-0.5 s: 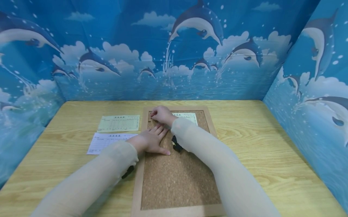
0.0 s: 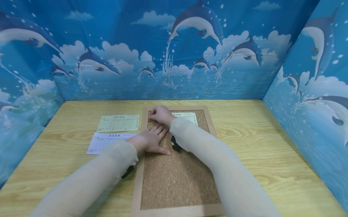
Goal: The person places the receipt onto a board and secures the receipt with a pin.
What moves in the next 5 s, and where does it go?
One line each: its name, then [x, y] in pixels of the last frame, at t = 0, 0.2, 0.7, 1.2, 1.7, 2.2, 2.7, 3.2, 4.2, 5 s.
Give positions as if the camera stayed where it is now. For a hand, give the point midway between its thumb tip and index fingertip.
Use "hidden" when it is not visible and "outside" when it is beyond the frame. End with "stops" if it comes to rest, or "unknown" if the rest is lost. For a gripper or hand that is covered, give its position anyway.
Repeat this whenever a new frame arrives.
small metal pin: hidden hidden [151, 117] [151, 115] [155, 116] [162, 115] [169, 113] [171, 114] [177, 111] [176, 112]
right hand: [148, 118] [149, 117] [150, 118] [151, 116] [154, 117] [160, 115] [167, 114] [169, 114] [176, 110] [174, 111]

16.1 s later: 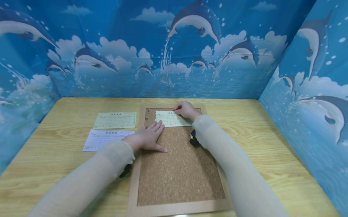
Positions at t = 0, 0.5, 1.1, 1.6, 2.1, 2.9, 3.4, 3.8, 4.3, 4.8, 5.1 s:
right hand: [173, 112] [173, 111] [171, 116] [171, 117] [171, 116] [171, 116] [171, 117] [171, 116] [172, 117] [172, 121] [172, 124]

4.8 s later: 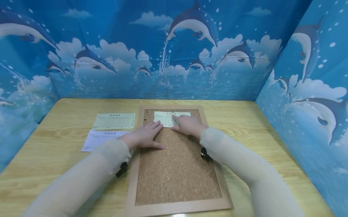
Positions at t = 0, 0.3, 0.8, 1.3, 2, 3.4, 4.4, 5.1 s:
right hand: [170, 122] [170, 124] [171, 125] [171, 125] [160, 132] [150, 140] [133, 142] [130, 140]

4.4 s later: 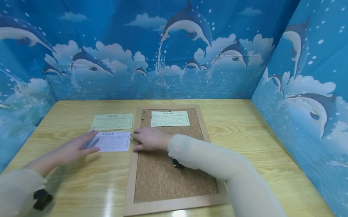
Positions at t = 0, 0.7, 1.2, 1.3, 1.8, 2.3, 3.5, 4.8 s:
white paper receipt: [107, 142] [107, 141] [106, 142] [107, 142] [106, 142] [104, 142] [100, 141] [103, 138]
left hand: [98, 140] [89, 140] [89, 145] [88, 144] [87, 142] [85, 141] [78, 134] [80, 132]
right hand: [130, 142] [128, 139] [128, 142] [128, 142] [129, 143] [123, 139] [125, 138] [129, 136]

